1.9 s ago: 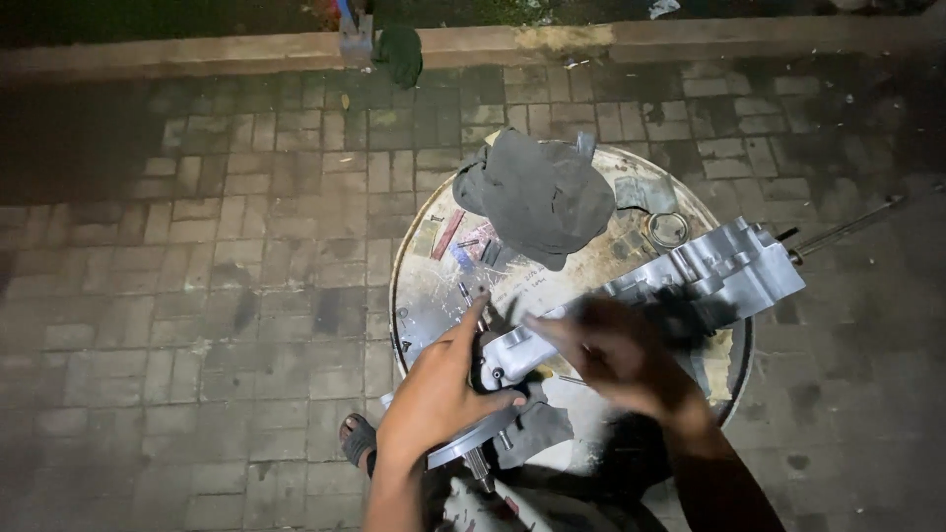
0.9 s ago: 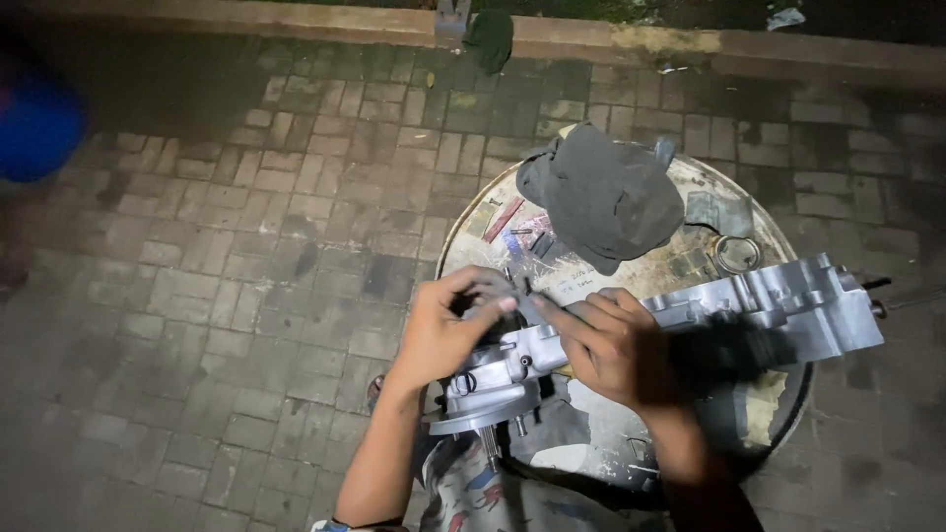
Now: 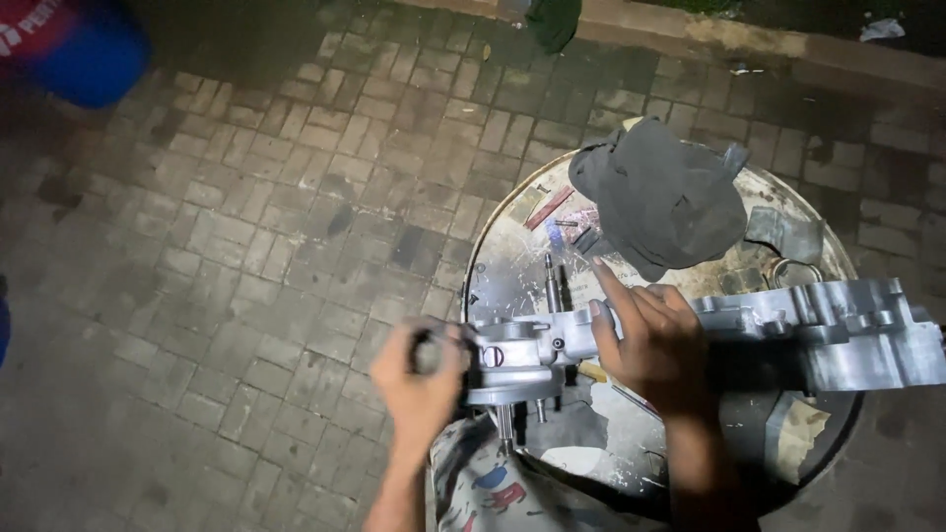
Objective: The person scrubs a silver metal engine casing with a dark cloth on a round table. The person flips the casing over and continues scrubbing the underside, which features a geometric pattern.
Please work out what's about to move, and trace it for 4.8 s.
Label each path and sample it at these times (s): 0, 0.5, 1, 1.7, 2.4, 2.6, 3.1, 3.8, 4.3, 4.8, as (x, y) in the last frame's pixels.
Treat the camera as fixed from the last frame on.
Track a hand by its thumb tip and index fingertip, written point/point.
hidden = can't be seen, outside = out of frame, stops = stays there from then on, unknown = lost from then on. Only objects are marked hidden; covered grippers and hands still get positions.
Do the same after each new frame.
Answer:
silver metal engine casing: (687, 340) (681, 330) (680, 336) (683, 332) (686, 323) (689, 324) (687, 323) (689, 316) (690, 322) (628, 378)
small dark scrubbing cloth: (443, 343) (454, 347) (467, 350) (475, 369) (435, 358) (422, 334) (443, 324) (436, 312) (438, 317) (450, 322)
left hand: (448, 336)/(451, 335) (471, 344)/(474, 347) (482, 339)/(483, 344) (499, 366)/(483, 363) (460, 349)/(453, 352) (450, 324)/(441, 334) (466, 314)/(460, 331) (451, 303)/(433, 333) (455, 311)/(438, 335) (416, 338)/(406, 344)
right hand: (600, 303)/(600, 262) (600, 296)/(590, 266) (596, 304)/(587, 285) (591, 308)/(586, 296) (596, 306)/(589, 293) (592, 303)/(588, 290) (593, 294)/(589, 282) (596, 286)/(585, 268) (595, 290)/(587, 272) (577, 355)/(567, 333)

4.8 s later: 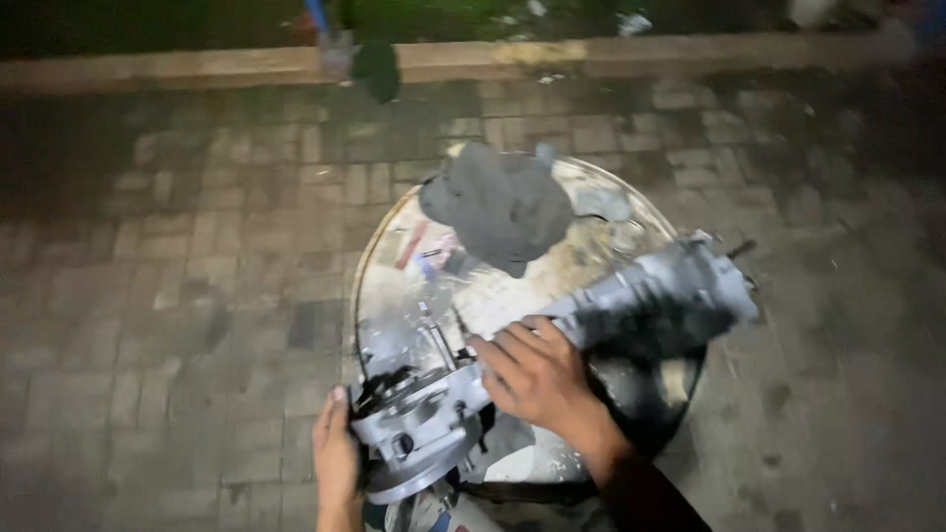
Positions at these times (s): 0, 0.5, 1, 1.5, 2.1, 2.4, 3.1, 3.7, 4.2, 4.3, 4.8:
silver metal engine casing: (559, 355) (589, 324) (596, 320) (593, 339) (576, 317) (580, 342) (576, 327) (584, 327) (586, 313) (586, 318) (626, 238)
small dark scrubbing cloth: (364, 363) (380, 363) (385, 365) (381, 352) (376, 334) (391, 364) (401, 340) (455, 246) hidden hidden hidden
left hand: (337, 390)/(333, 398) (367, 351)/(381, 371) (371, 360)/(374, 387) (355, 360)/(361, 393) (348, 333)/(351, 371) (363, 357)/(375, 382) (379, 335)/(368, 375) (438, 237)/(439, 252) (523, 265)/(521, 265) (531, 252)/(521, 267) (525, 272)/(526, 278)
right hand: (485, 357)/(470, 339) (657, 436)/(632, 414) (818, 259)/(806, 255) (875, 261)/(846, 251) (769, 309)/(762, 300) (751, 356)/(769, 322) (804, 380)/(815, 371) (682, 408)/(663, 395) (613, 359)/(639, 348) (619, 358)/(638, 334) (660, 296)/(680, 264)

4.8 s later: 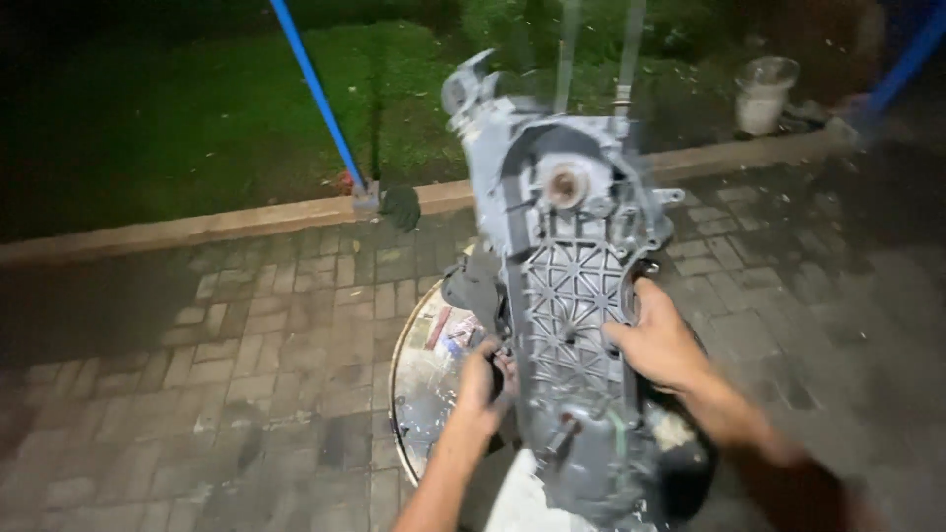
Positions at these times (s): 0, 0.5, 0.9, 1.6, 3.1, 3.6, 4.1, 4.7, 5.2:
silver metal engine casing: (573, 303) (502, 371) (511, 405) (490, 388) (499, 356) (501, 352) stops
small dark scrubbing cloth: hidden hidden hidden outside hidden (568, 417) (596, 378) (584, 367) (576, 351)
left hand: (508, 347)/(510, 352) (513, 413)/(512, 414) (489, 474)/(517, 468) outside (417, 364)/(385, 343) (412, 361)/(389, 338) stops
right hand: (598, 328)/(606, 305) (532, 350)/(483, 319) (546, 337)/(526, 355) (498, 345)/(473, 352) (565, 385)/(567, 401) (585, 429)/(573, 432) (602, 409)/(599, 409) (589, 384)/(574, 376) (583, 370)/(570, 361)

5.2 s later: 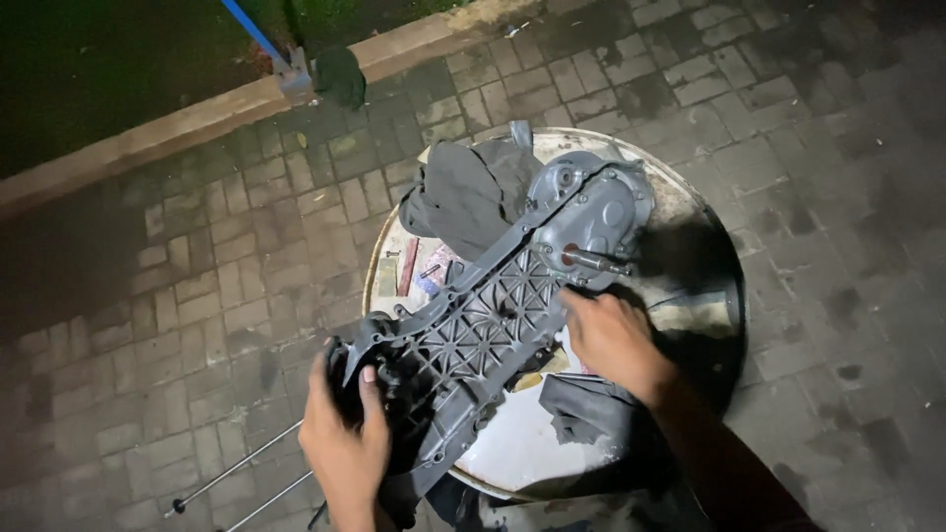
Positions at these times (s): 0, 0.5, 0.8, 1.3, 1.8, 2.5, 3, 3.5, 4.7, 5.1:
small dark scrubbing cloth: (571, 294) (575, 302) (575, 293) (578, 303) (582, 305) (580, 302) (580, 307) (590, 298) (569, 294) (586, 296)
right hand: (581, 318)/(564, 306) (587, 322)/(568, 300) (585, 322)/(568, 304) (596, 329)/(576, 309) (592, 335)/(577, 304) (596, 328)/(570, 309) (593, 333)/(569, 309) (591, 318)/(585, 296) (576, 321)/(562, 300) (595, 312)/(597, 307)

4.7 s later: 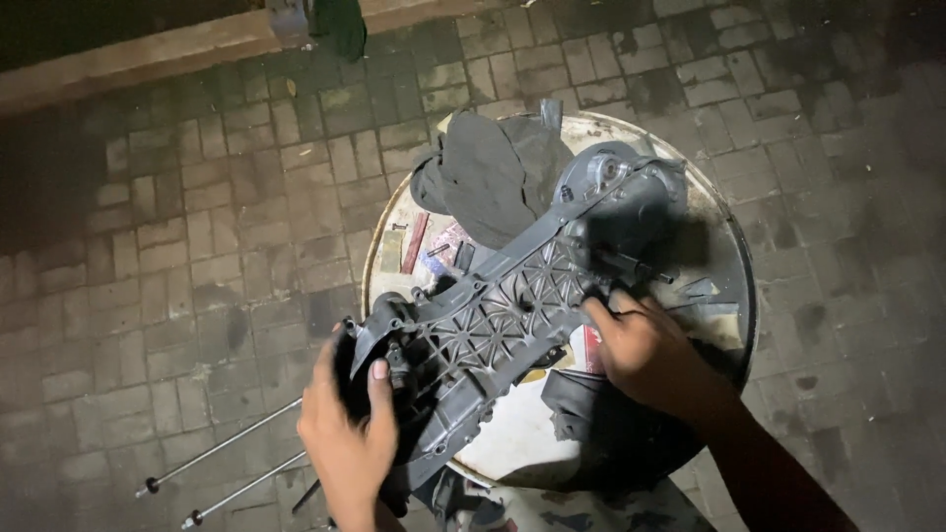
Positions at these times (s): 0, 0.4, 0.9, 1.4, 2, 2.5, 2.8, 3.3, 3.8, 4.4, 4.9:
right hand: (600, 325)/(587, 301) (620, 317)/(622, 312) (576, 302)/(598, 302) (576, 296)/(593, 295) (581, 303)/(592, 313) (595, 308)/(597, 322) (581, 316)/(596, 303) (592, 328)/(593, 328) (598, 299)/(603, 304) (613, 294)/(613, 297) (589, 319)/(600, 336)

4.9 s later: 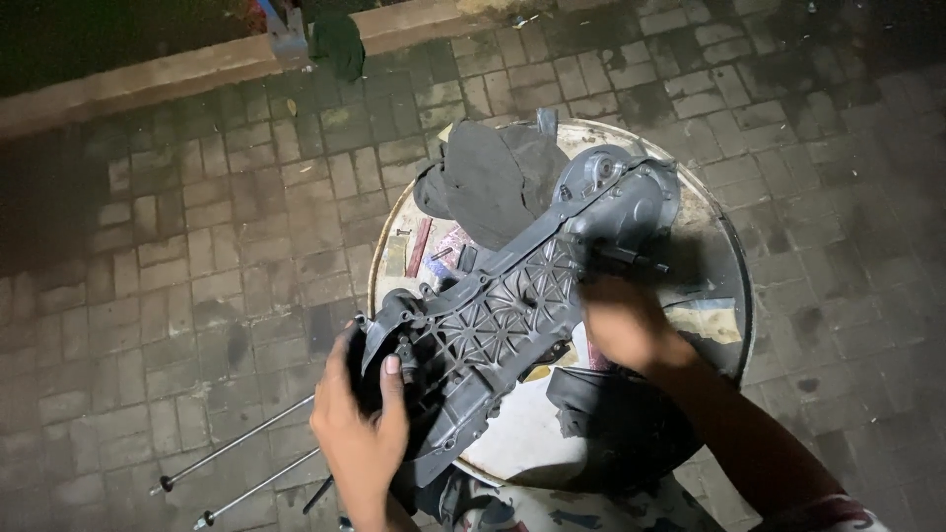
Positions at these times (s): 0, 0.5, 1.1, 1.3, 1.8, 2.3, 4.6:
right hand: (592, 317)/(604, 333) (602, 311)/(597, 316) (604, 307)/(592, 313) (603, 306)/(592, 312) (597, 308)/(603, 326) (600, 296)/(600, 310) (583, 310)/(570, 319)

